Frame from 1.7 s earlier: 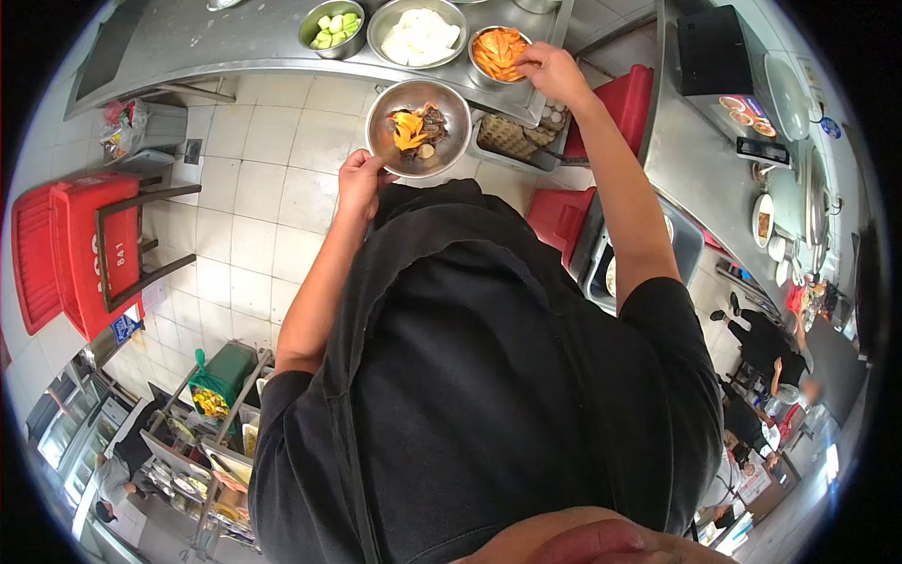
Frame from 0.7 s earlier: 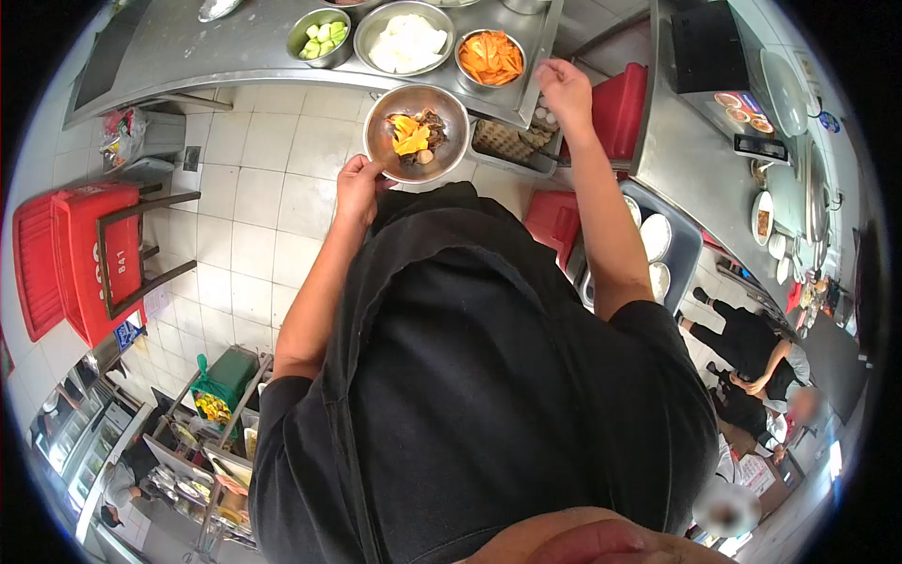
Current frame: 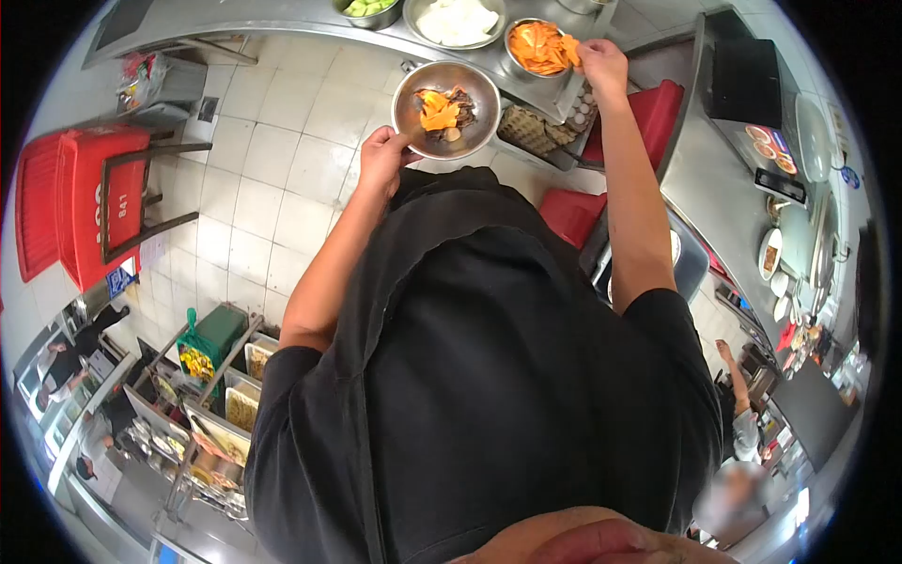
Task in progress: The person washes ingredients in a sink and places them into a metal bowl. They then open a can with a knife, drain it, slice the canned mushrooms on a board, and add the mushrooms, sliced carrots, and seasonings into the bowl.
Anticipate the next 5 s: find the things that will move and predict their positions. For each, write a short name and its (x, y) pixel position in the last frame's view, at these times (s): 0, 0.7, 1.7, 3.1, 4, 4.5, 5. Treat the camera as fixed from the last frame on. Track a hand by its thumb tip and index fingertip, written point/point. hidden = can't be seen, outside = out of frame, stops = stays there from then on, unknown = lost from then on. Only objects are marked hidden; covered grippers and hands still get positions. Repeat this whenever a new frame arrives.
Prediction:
stainless steel mixing bowl: (445, 110) (448, 118) (457, 162) (652, 352) (633, 449) (619, 478) (614, 488)
small bunch of carrot slices: (568, 51) (464, 108) (482, 160) (651, 360) (631, 453) (620, 478) (616, 487)
left hand: (409, 133)/(401, 141) (406, 138)/(395, 144) (410, 162)/(394, 162) (656, 337)/(656, 333) (644, 440)/(643, 436) (628, 468)/(631, 468) (624, 480)/(626, 479)
right hand: (575, 44)/(577, 45) (543, 89)/(550, 79) (505, 282)/(512, 279) (641, 373)/(643, 361) (623, 482)/(621, 480) (615, 523)/(613, 521) (612, 544)/(611, 543)

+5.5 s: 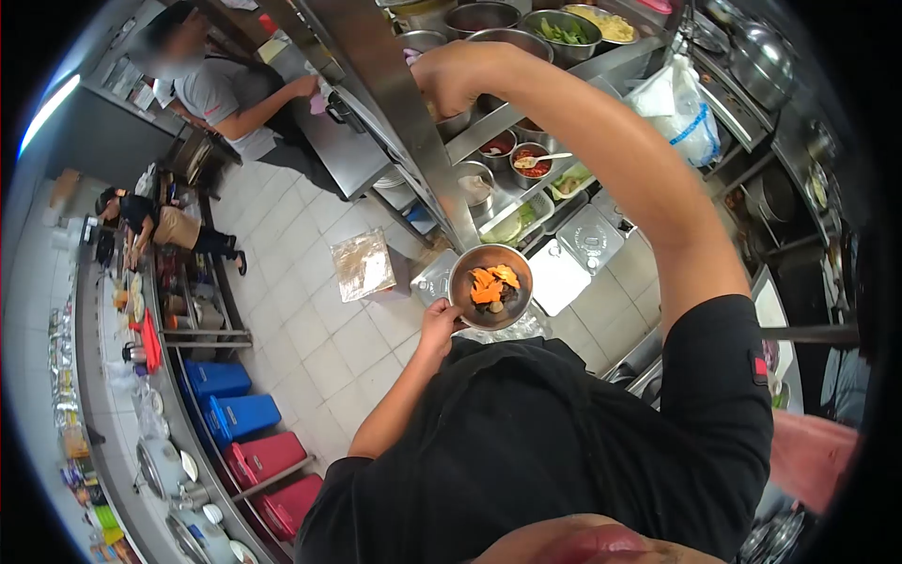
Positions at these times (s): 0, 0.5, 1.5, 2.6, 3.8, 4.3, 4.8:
stainless steel mixing bowl: (490, 286) (481, 272) (500, 263) (506, 263) (509, 264) (499, 265) (512, 267)
small bunch of carrot slices: (486, 285) (479, 272) (494, 262) (502, 261) (505, 262) (496, 264) (509, 265)
pinch of pale yellow bamboo shoot strips: hidden (435, 51) (503, 266) (511, 259) hidden hidden hidden
handful of red pepper pieces: hidden hidden hidden hidden hidden (491, 12) outside
left hand: (460, 308)/(454, 312) (451, 293)/(445, 297) (463, 280)/(456, 283) (471, 280)/(466, 282) (474, 284)/(467, 288) (469, 288)/(461, 292) (477, 285)/(471, 289)
right hand: (442, 106)/(431, 102) (447, 46)/(443, 38) (417, 101)/(414, 98) (517, 235)/(513, 230) (488, 27)/(489, 20) (485, 18)/(482, 17) outside

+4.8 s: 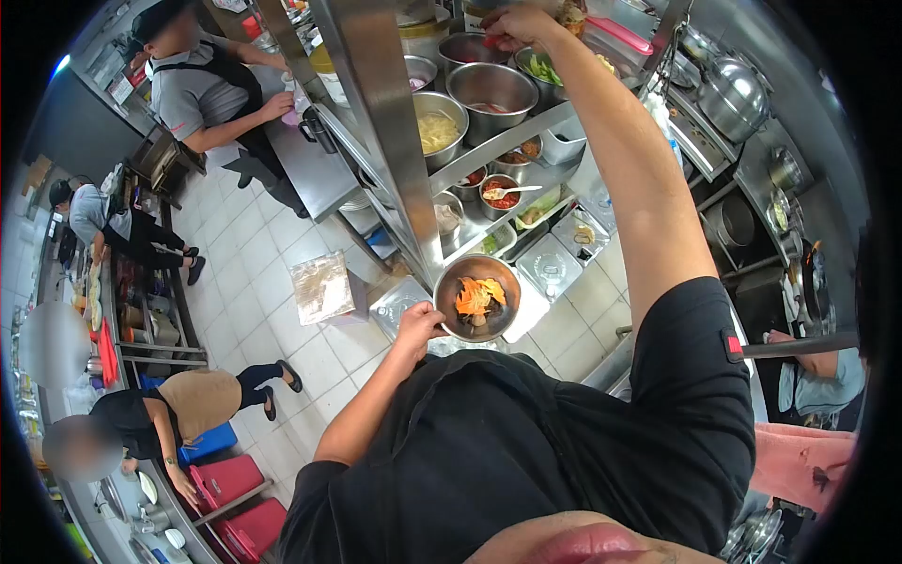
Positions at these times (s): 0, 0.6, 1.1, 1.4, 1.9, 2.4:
handful of red pepper pieces: (495, 38) (490, 262) (507, 268) (520, 202) hidden hidden
right hand: (489, 30)/(484, 29) (487, 260)/(480, 252) (504, 257)/(500, 255) (523, 189)/(511, 182) (522, 19)/(512, 14) (553, 72)/(542, 68)

